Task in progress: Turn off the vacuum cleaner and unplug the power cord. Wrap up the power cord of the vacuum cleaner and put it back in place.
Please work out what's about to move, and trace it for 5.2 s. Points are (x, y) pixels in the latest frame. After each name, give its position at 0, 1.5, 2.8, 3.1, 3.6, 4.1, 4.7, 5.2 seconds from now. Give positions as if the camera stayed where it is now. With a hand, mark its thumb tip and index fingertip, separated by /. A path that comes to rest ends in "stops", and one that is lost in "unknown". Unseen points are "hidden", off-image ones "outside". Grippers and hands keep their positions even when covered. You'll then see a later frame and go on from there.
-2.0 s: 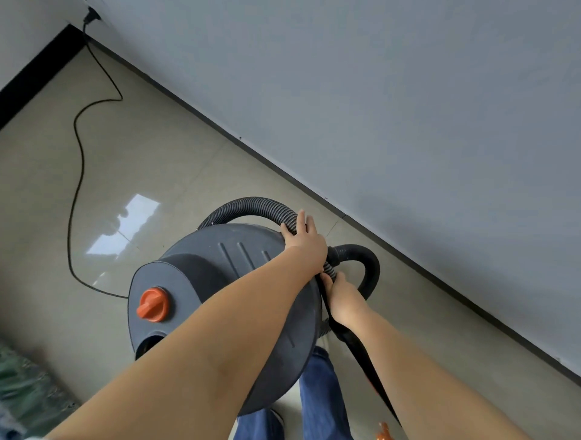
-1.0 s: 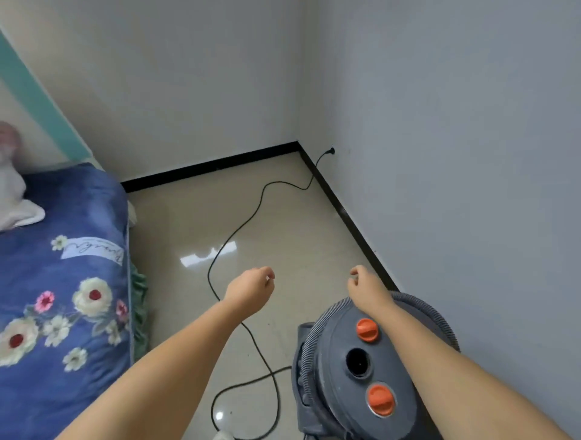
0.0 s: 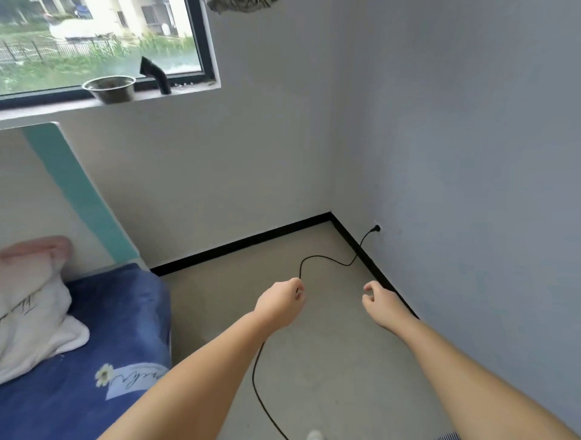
black power cord with plug: (301, 268) (301, 268) (343, 281) (348, 275) (368, 267) (358, 253) (353, 339) (335, 401)
left hand: (298, 291)/(301, 288) (363, 194)/(365, 198) (380, 208)/(386, 205) (378, 208)/(386, 204) (352, 226)/(363, 229) (342, 196)/(339, 198) (374, 203)/(367, 206) (367, 310)/(362, 308)
right hand: (368, 294)/(365, 288) (371, 218)/(368, 220) (373, 236)/(367, 235) (371, 226)/(368, 227) (381, 210)/(378, 209) (379, 198)/(377, 197) (326, 361)/(307, 359) (354, 300)/(358, 302)

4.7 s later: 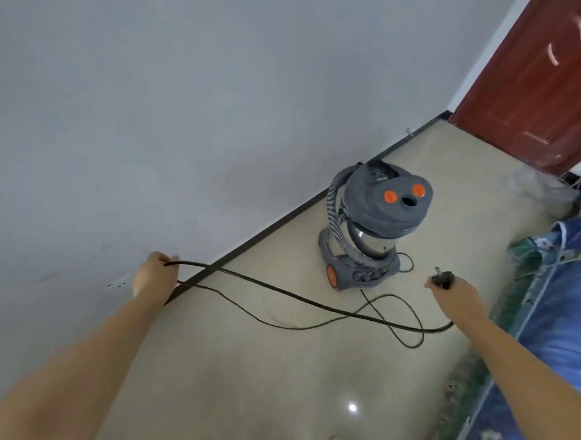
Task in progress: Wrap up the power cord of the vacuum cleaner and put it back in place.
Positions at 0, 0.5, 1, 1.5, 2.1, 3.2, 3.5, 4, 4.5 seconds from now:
black power cord with plug: (300, 298) (448, 293) (472, 156) (528, 114) (496, 92) (409, 94) (432, 124) (400, 158) (393, 159)
left hand: (174, 255)/(171, 267) (416, 231)/(409, 239) (328, 211)/(328, 227) (466, 92)/(479, 96) (414, 160)/(415, 167) (362, 102)/(366, 106) (394, 136)/(395, 140) (398, 180)/(397, 173) (375, 176)/(379, 172)
right hand: (427, 281)/(436, 297) (414, 242)/(408, 241) outside (475, 144)/(468, 154) (481, 44)/(480, 45) (434, 113)/(431, 119) (441, 139)/(447, 142) (397, 166)/(393, 167) (401, 180)/(388, 178)

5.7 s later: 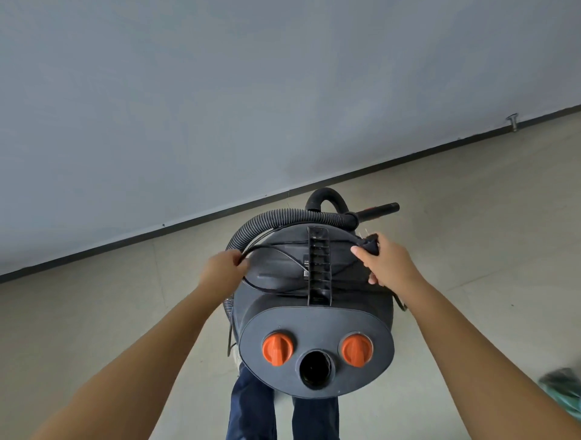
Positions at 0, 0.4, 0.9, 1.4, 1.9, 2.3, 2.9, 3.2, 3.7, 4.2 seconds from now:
grey canister vacuum cleaner with orange knobs and hose: (313, 308) (313, 308) (313, 308) (313, 308) (313, 308) (313, 308) (312, 308) (323, 317) (388, 329) (453, 325)
black power cord with plug: (304, 265) (303, 262) (297, 252) (295, 251) (297, 250) (300, 259) (306, 255) (299, 273) (338, 278) (338, 278)
left hand: (245, 258)/(242, 270) (218, 255)/(223, 241) (310, 269)/(311, 265) (313, 272)/(312, 263) (315, 275)/(313, 262) (297, 287)/(303, 266) (283, 258)/(286, 236) (292, 229)/(302, 226) (381, 313)/(388, 290) (484, 316)/(490, 300)
right hand: (352, 247)/(361, 247) (353, 285)/(354, 293) (338, 273)/(339, 270) (348, 287)/(347, 282) (351, 288)/(349, 287) (330, 285)/(332, 289) (309, 276)/(330, 257) (321, 291)/(334, 272) (402, 334)/(399, 300) (502, 373)/(528, 356)

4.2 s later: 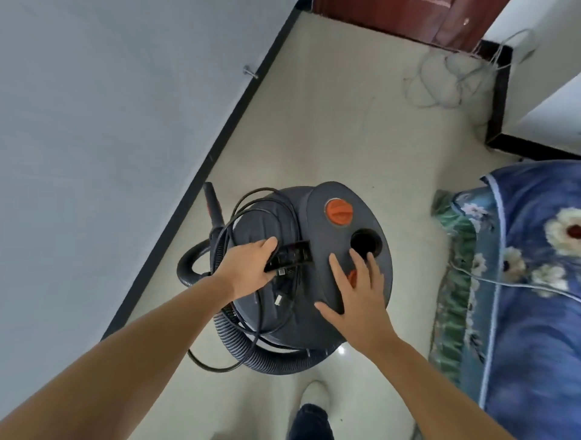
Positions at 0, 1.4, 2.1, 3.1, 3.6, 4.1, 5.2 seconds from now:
grey canister vacuum cleaner with orange knobs and hose: (304, 272) (454, 105) (487, 34) (580, 73) outside outside outside
black power cord with plug: (259, 281) (259, 281) (259, 281) (259, 281) (259, 281) outside outside
left hand: (279, 264)/(273, 247) (471, 107)/(452, 102) outside (568, 39)/(516, 46) outside/(550, 72) outside/(556, 72) (552, 18)/(554, 28)
right hand: (315, 300)/(329, 260) (499, 94)/(512, 62) (506, 46)/(514, 38) outside outside outside outside

